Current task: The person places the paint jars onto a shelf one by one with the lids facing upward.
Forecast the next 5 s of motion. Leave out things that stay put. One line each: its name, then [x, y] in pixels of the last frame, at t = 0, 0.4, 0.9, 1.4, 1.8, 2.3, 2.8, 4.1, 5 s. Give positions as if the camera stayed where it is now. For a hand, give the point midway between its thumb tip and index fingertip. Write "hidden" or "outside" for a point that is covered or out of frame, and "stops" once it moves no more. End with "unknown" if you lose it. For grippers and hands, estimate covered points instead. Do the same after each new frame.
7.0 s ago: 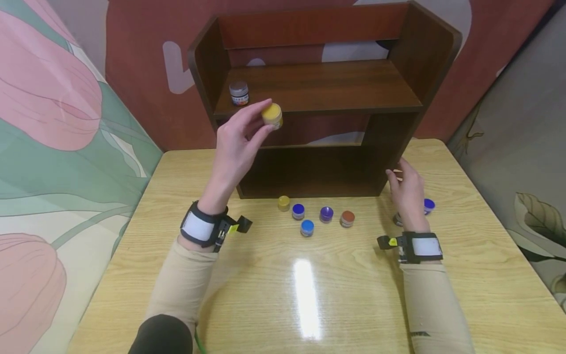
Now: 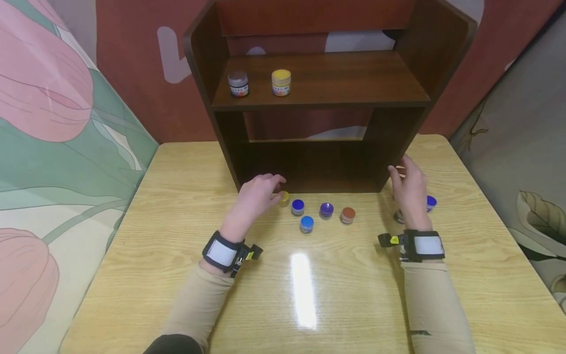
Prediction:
left hand: [287, 189] [287, 197] [290, 200] [289, 202] [289, 199] [287, 197] [287, 198] [284, 201] [285, 197]

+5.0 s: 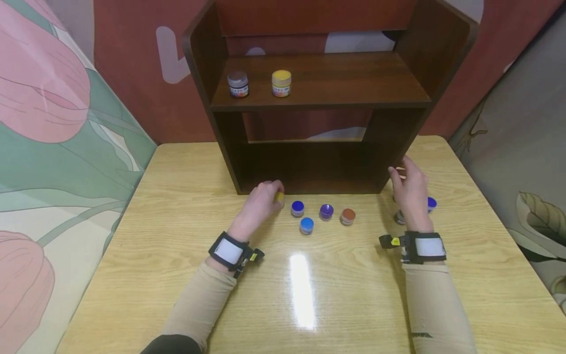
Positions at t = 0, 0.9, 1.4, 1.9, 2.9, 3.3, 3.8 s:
yellow paint jar: [279, 198] [283, 181] [288, 177] [290, 171] [302, 147] [308, 133] [316, 118]
left hand: [285, 198] [289, 179] [294, 176] [296, 169] [308, 146] [315, 133] [323, 116]

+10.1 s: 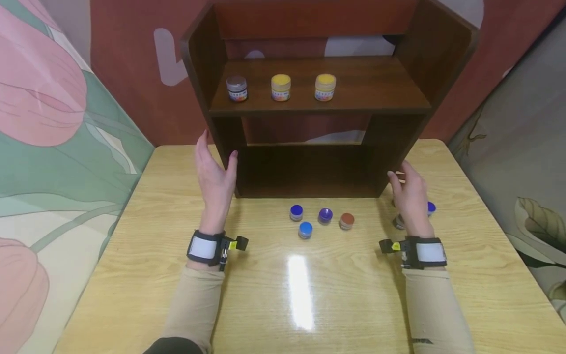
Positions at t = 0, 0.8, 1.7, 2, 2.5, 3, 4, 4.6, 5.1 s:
reddish-brown paint jar: [347, 221] [347, 221] [347, 221] [347, 221] [347, 221] [347, 221] [347, 218] [351, 206] [350, 200]
left hand: [223, 140] [231, 151] stops
right hand: [393, 165] [393, 165] [401, 172] [384, 184] [359, 206] [346, 218] [344, 222] [350, 208] [349, 200]

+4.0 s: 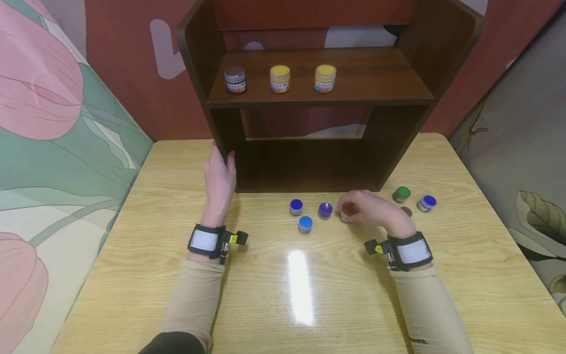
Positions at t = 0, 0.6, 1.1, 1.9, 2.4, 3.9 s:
reddish-brown paint jar: [347, 212] [351, 200] [350, 195] [363, 158] [372, 135] [376, 80]
right hand: [344, 216] [350, 203] [349, 194] [364, 158] [374, 134] [379, 69]

